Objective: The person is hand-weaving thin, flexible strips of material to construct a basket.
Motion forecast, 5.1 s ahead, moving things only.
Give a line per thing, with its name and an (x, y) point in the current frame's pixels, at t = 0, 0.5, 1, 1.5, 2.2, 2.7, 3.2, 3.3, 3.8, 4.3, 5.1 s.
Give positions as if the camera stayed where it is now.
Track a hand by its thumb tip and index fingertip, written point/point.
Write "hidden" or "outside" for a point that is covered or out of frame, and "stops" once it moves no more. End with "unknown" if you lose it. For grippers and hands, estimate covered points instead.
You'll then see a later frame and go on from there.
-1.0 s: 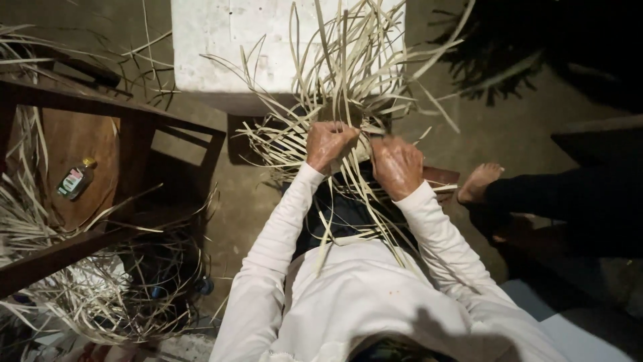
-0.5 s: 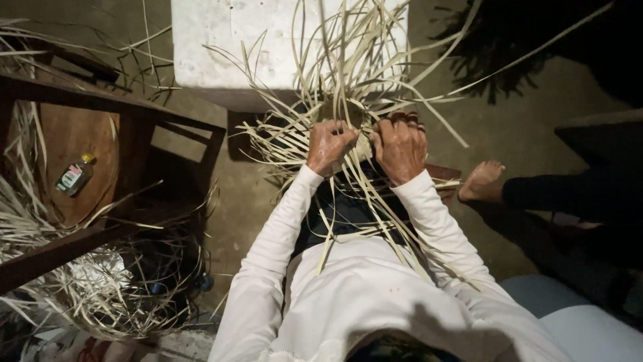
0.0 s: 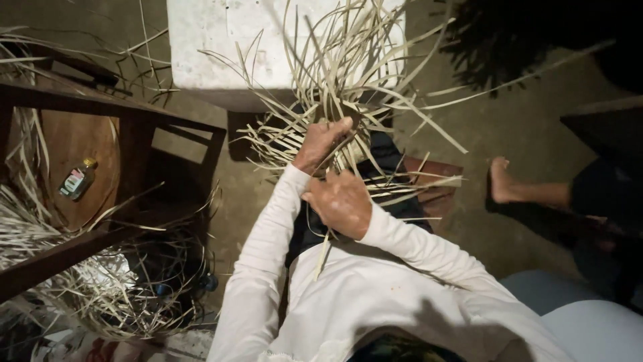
left hand: (348, 128)/(340, 140) (340, 130)/(336, 137) (331, 134)/(330, 135) (333, 136)/(331, 133) (337, 134)/(331, 144) (335, 138)/(333, 141) (341, 139)/(339, 143) (342, 140)/(341, 144) (340, 136)/(339, 138) (337, 133)/(335, 138) (346, 136)/(338, 143)
right hand: (303, 194)/(316, 194) (299, 222)/(307, 218) (345, 125)/(341, 121) (331, 127)/(331, 120) (336, 158)/(346, 150) (351, 140)/(355, 134) (349, 162)/(358, 157) (351, 156)/(357, 158) (348, 125)/(355, 118) (340, 156)/(347, 147) (348, 124)/(358, 140)

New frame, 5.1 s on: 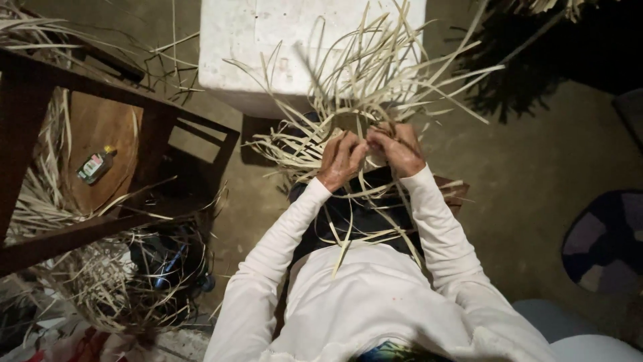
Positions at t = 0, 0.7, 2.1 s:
right hand: (369, 131)/(377, 148) (384, 131)/(383, 136) (624, 148)/(621, 130)

